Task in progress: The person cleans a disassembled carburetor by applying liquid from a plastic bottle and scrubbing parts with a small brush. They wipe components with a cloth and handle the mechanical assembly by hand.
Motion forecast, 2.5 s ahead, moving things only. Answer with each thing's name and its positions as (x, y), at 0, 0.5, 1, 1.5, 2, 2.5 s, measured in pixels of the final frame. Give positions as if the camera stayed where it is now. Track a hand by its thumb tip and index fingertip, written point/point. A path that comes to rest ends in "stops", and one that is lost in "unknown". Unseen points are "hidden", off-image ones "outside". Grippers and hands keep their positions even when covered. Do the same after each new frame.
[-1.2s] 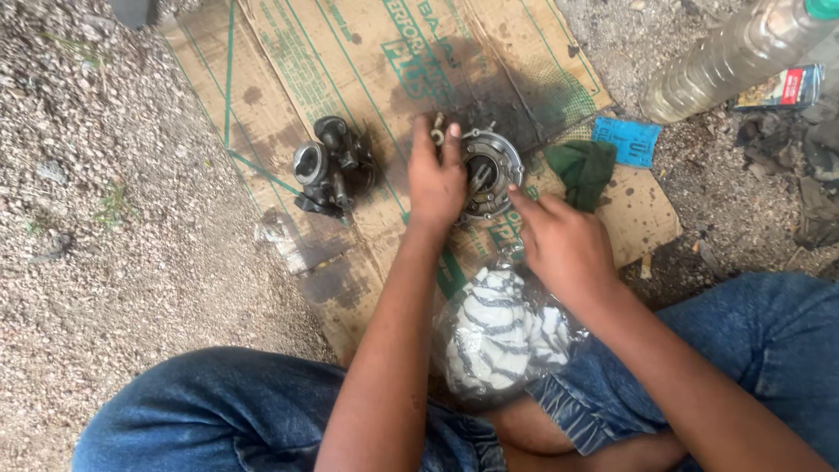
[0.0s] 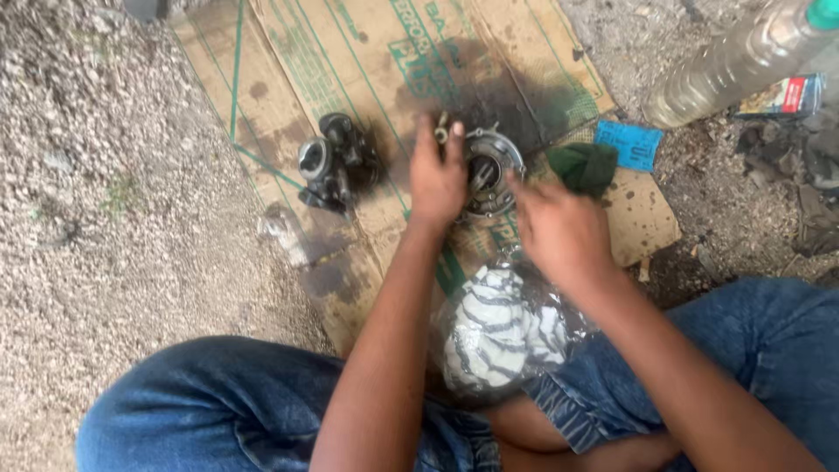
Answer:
right hand: (522, 216)/(509, 178) (524, 224)/(512, 180) (522, 214)/(511, 173) (516, 203)/(510, 174) stops

